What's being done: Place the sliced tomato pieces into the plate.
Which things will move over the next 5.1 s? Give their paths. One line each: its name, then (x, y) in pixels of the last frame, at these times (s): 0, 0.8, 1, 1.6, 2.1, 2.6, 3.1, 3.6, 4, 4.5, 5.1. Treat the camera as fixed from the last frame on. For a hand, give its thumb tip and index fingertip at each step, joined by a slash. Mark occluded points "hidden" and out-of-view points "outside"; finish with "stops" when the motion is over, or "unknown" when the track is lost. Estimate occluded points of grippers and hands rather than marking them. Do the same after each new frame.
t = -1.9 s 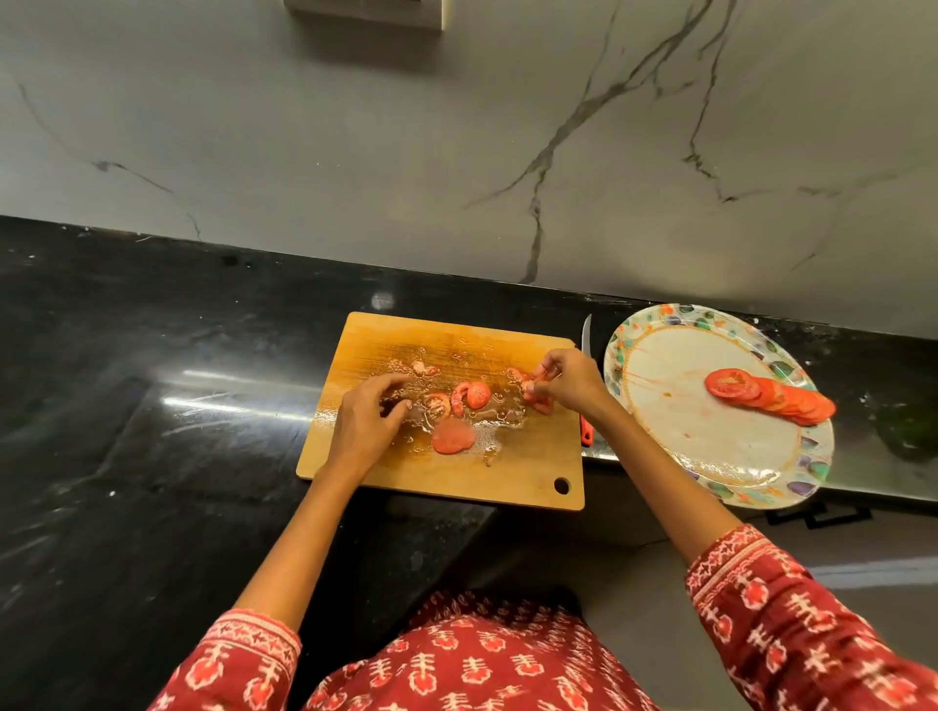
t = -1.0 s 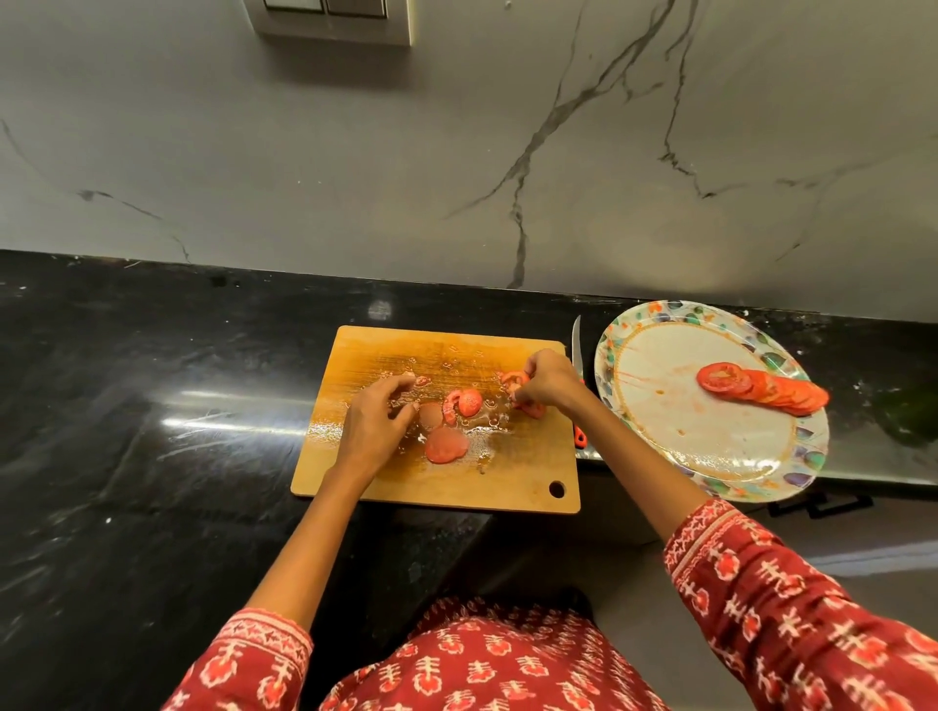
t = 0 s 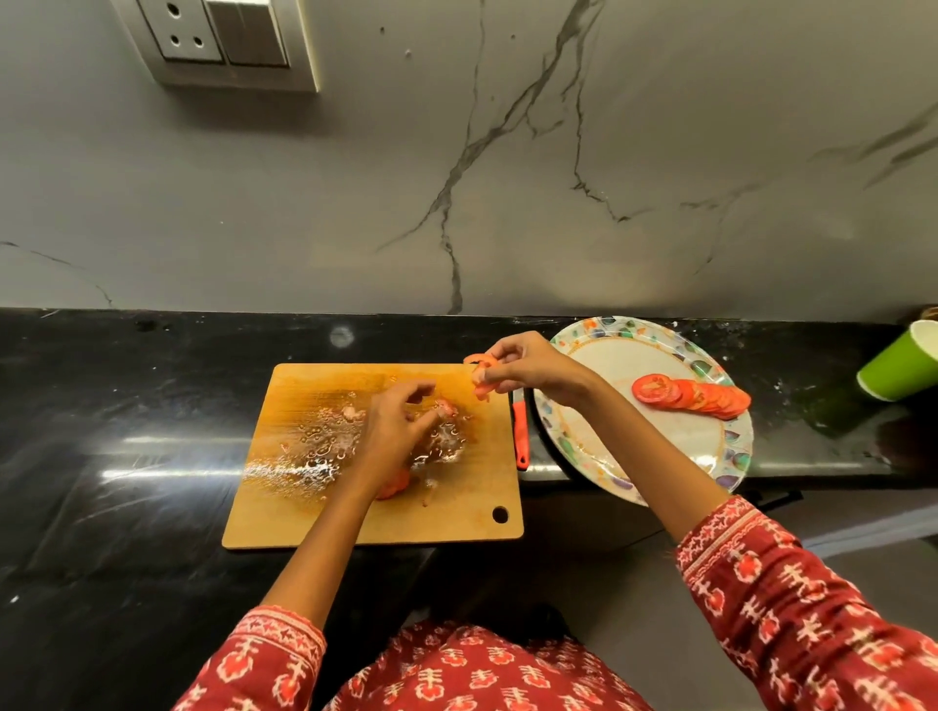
thin tomato ring slice: (482, 374) (568, 376) (606, 375) (642, 380) (643, 387) stops
tomato end piece: (410, 433) (410, 433) (410, 433) (410, 433) (410, 433) (410, 433) (410, 433) (410, 433) (408, 433) (406, 434) (409, 454)
left hand: (439, 411)/(434, 380) (553, 383)/(557, 378) (590, 378)/(589, 373) (635, 377)/(632, 372) (643, 404)/(638, 377) (652, 407)/(629, 369) (646, 405)/(627, 371) (613, 402)/(597, 367) (460, 427)/(456, 399) (318, 467)/(322, 438) (347, 465)/(351, 440)
right hand: (475, 376)/(477, 369) (589, 372)/(584, 355) (627, 375)/(623, 359) (656, 377)/(651, 368) (655, 390)/(645, 361) (652, 401)/(646, 369) (654, 402)/(650, 372) (642, 395)/(639, 359) (531, 410)/(528, 388) (411, 429)/(406, 407) (405, 437)/(395, 425)

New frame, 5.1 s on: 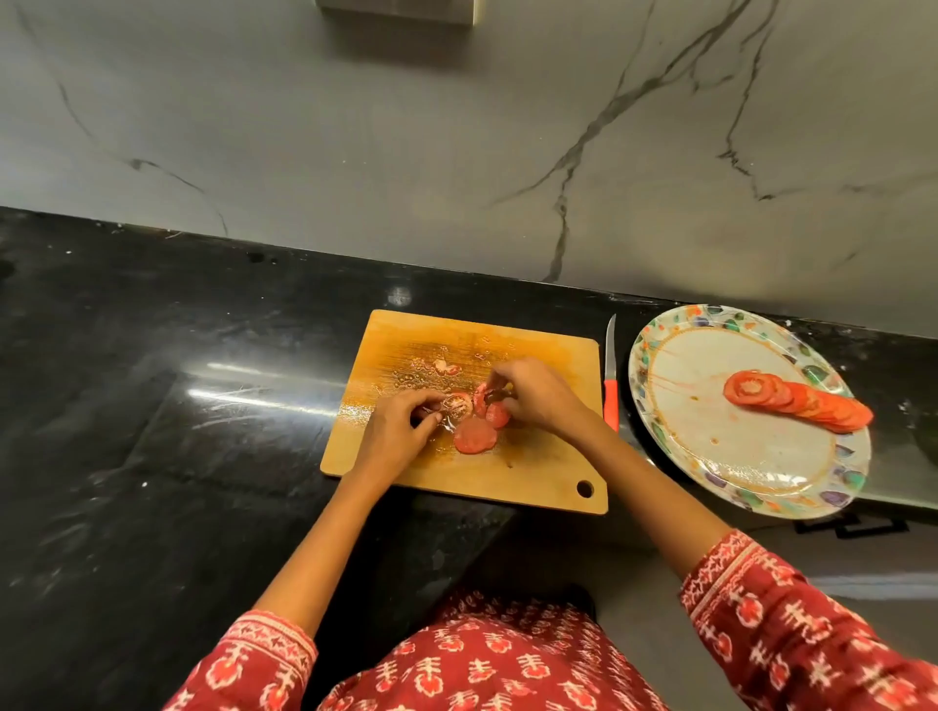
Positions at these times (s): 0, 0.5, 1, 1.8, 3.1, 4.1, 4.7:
large round tomato slice: (473, 434) (470, 414) (433, 417) (469, 401) (750, 389) (742, 388) (742, 388)
small round tomato slice: hidden (484, 435) (485, 434) (503, 410) (799, 355) (753, 386) (749, 385)
left hand: (438, 416)/(444, 393) (450, 420)/(449, 394) (426, 415)/(428, 411) (454, 400)/(464, 390) (743, 366)/(750, 364) (696, 377)/(705, 372) (550, 380)/(559, 368)
right hand: (496, 398)/(487, 385) (480, 409)/(473, 404) (479, 414)/(483, 405) (518, 400)/(517, 392) (807, 357)/(802, 352) (781, 362)/(759, 361) (627, 365)/(611, 363)

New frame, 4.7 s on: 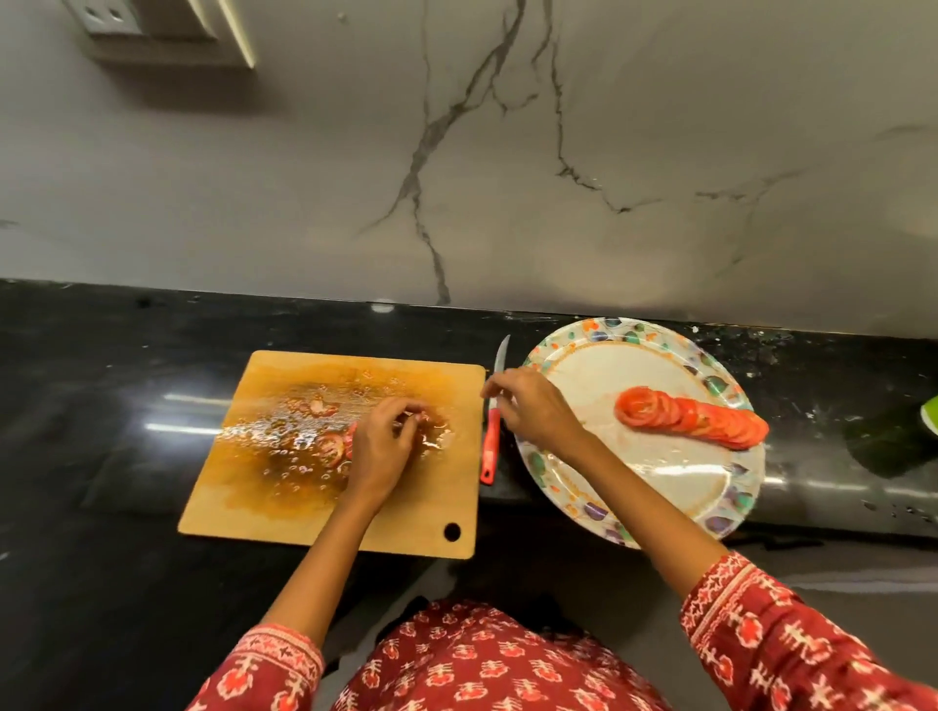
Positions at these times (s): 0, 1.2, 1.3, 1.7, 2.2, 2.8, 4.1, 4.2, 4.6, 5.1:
tomato end piece: hidden (423, 416) (424, 412) (401, 418) hidden hidden hidden hidden (394, 428) (394, 428)
seedy tomato slice: (331, 447) (340, 461) (342, 462) (334, 466) (330, 465) (325, 465) (471, 410) (521, 407) (628, 399) (623, 407)
left hand: (417, 417)/(426, 403) (333, 457)/(334, 452) (333, 456)/(341, 445) (331, 455)/(335, 453) (282, 441)/(301, 425) (274, 450)/(288, 433) (395, 424)/(408, 406) (427, 420)/(442, 403) (527, 408)/(539, 393) (607, 425)/(603, 394)
right hand: (497, 395)/(483, 393) (413, 411)/(418, 409) (417, 409)/(422, 406) (391, 417)/(392, 407) (343, 444)/(345, 431) (336, 447)/(335, 445) (477, 414)/(479, 406) (523, 412)/(531, 400) (622, 390)/(633, 385) (649, 395)/(645, 386)

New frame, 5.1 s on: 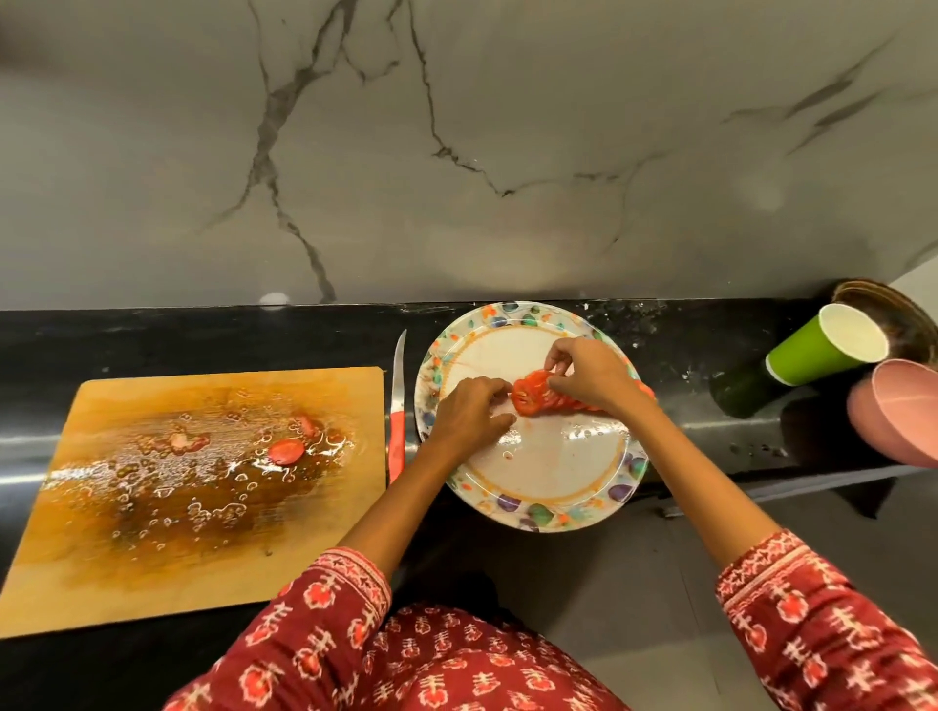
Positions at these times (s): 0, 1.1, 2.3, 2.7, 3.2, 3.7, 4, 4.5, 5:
tomato end piece: (286, 452) (286, 452) (286, 452) (286, 452) (286, 452) (286, 452) (284, 450) (348, 407) (391, 402)
left hand: (516, 414)/(509, 382) (528, 404)/(516, 377) (539, 404)/(518, 379) (512, 397)/(498, 365) (482, 397)/(471, 367) (217, 466)/(203, 440) (118, 501)/(112, 469) (191, 480)/(186, 446) (276, 467)/(275, 434)
right hand: (552, 378)/(548, 369) (530, 377)/(522, 361) (553, 366)/(551, 353) (523, 383)/(519, 368) (514, 353)/(514, 350) (356, 418)/(348, 402) (266, 463)/(270, 439) (344, 410)/(349, 400) (387, 402)/(391, 392)

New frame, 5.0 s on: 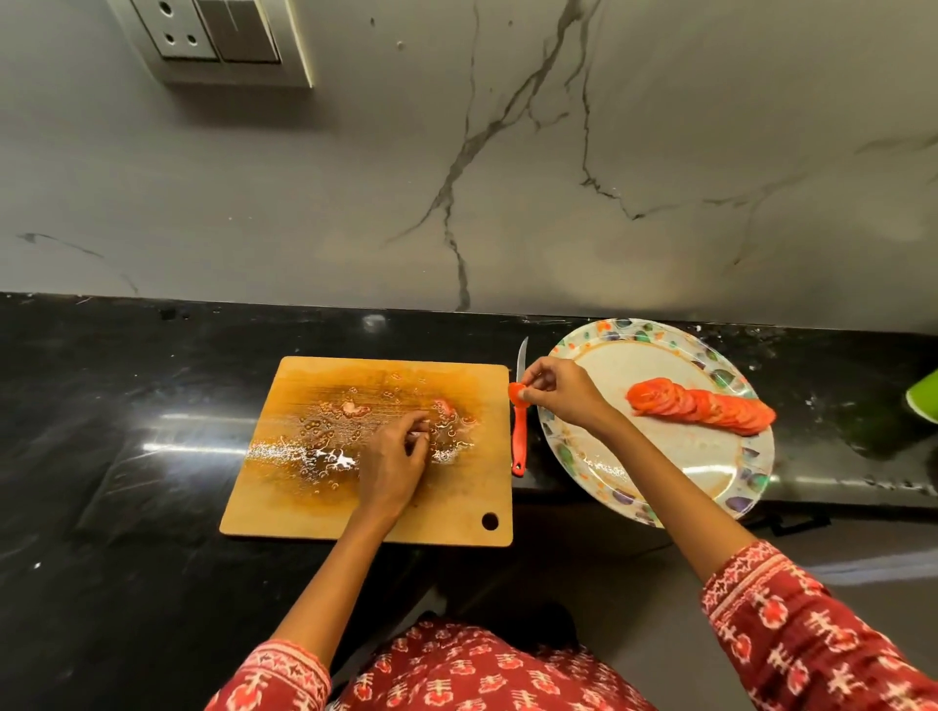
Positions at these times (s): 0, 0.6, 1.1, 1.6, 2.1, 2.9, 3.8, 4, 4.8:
tomato end piece: (519, 393) (545, 395) (641, 392) (633, 399) (636, 399) hidden hidden hidden hidden
row of overlapping tomato slices: (702, 408) (702, 408) (702, 408) (702, 408) (708, 405) (697, 401) (687, 398) (684, 399) (694, 398)
left hand: (424, 434)/(424, 408) (462, 429)/(459, 403) (563, 398)/(561, 378) (635, 414)/(625, 377) (655, 419)/(639, 374) (651, 419)/(648, 372) (638, 413)/(632, 373) (643, 422)/(635, 371) (661, 421)/(654, 369)
right hand: (518, 390)/(522, 383) (546, 392)/(549, 385) (643, 383)/(644, 378) (717, 364)/(710, 362) (781, 412)/(754, 405) (688, 411)/(686, 380) (654, 411)/(655, 366) (657, 414)/(658, 365) (670, 406)/(669, 361)

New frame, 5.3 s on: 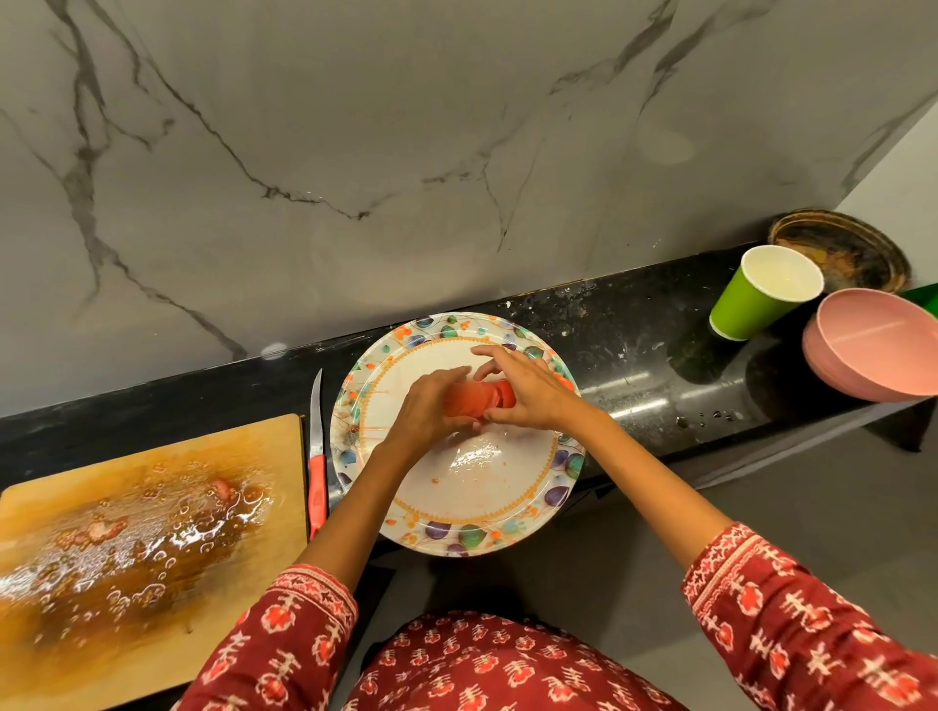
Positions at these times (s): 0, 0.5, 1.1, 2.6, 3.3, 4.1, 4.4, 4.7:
row of overlapping tomato slices: (492, 396) (493, 396) (499, 396) (490, 399) (496, 399) (500, 396) (509, 394) (513, 396)
left hand: (481, 422)/(466, 367) (480, 417)/(465, 367) (490, 414)/(482, 368) (481, 410)/(470, 364) (495, 412)/(483, 370) (502, 415)/(483, 365) (510, 408)/(497, 360) (521, 416)/(501, 356)
right hand: (479, 414)/(472, 350) (475, 416)/(469, 358) (491, 418)/(485, 351) (487, 400)/(475, 357) (500, 420)/(482, 352) (504, 417)/(494, 340) (511, 413)/(500, 338) (518, 412)/(507, 336)

